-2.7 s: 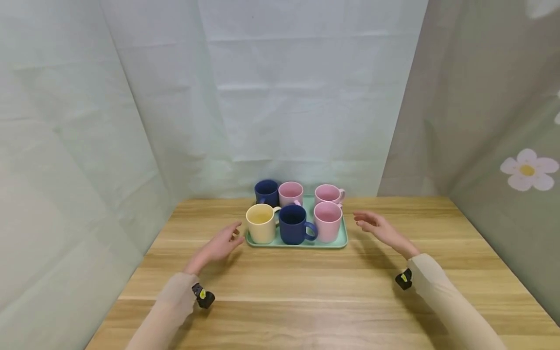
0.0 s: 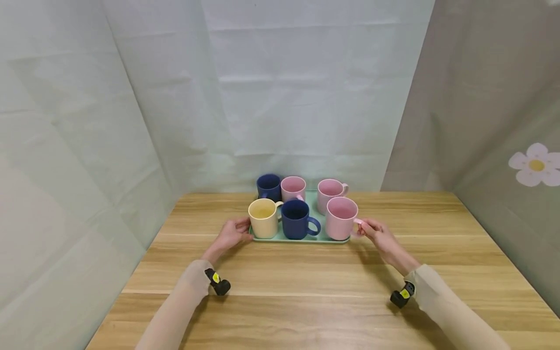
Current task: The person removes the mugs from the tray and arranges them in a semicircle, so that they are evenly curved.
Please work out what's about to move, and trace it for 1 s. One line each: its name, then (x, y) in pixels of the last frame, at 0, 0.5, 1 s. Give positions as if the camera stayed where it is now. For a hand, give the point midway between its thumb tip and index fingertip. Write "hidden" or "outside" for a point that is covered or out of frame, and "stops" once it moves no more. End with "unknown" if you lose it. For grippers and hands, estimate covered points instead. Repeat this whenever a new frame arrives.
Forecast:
pink mug: (340, 218) (342, 221) (326, 232)
right hand: (351, 225) (354, 228) (338, 237)

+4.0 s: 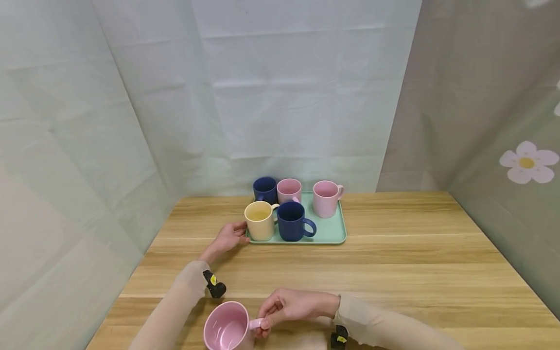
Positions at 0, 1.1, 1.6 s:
right hand: (250, 330) (283, 250) (300, 229)

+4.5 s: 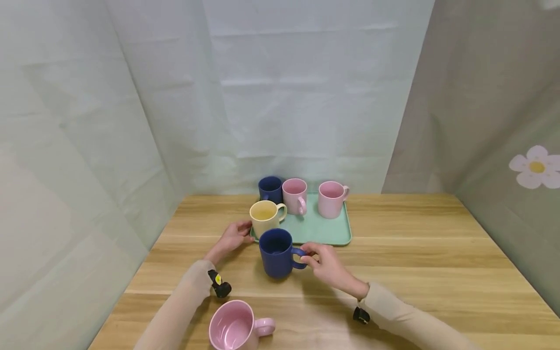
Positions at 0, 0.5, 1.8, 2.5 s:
dark blue mug: (277, 253) (268, 268) (257, 279) (257, 279)
right hand: (290, 259) (283, 272) (273, 271) (277, 222)

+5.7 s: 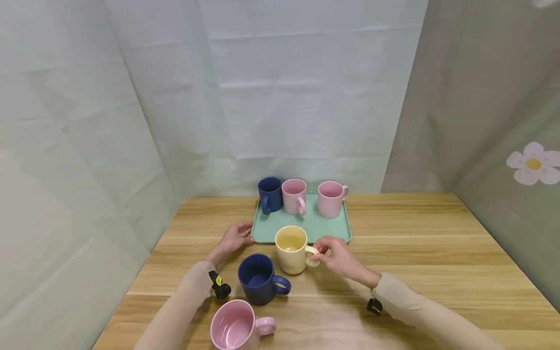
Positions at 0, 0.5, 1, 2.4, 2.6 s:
right hand: (301, 257) (302, 263) (305, 265) (342, 202) (342, 195)

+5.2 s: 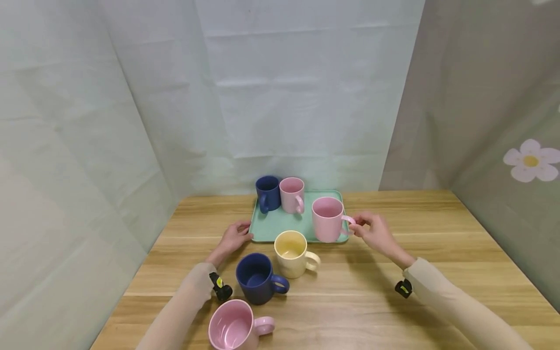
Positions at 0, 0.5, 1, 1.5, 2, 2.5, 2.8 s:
pink mug: (327, 219) (331, 233) (335, 244) stops
right hand: (340, 226) (345, 241) (350, 253) (350, 258) (348, 262) (343, 238) (337, 227)

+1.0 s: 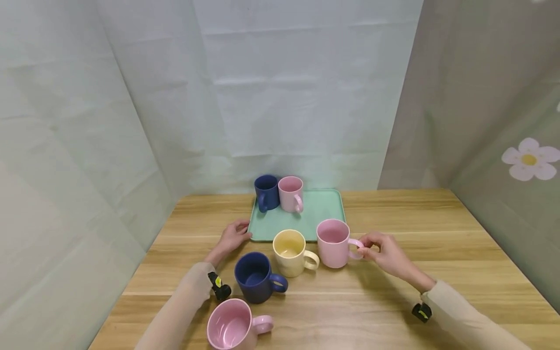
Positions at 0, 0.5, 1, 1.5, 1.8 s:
right hand: (349, 252) (348, 257) (347, 261) (342, 237) (336, 227)

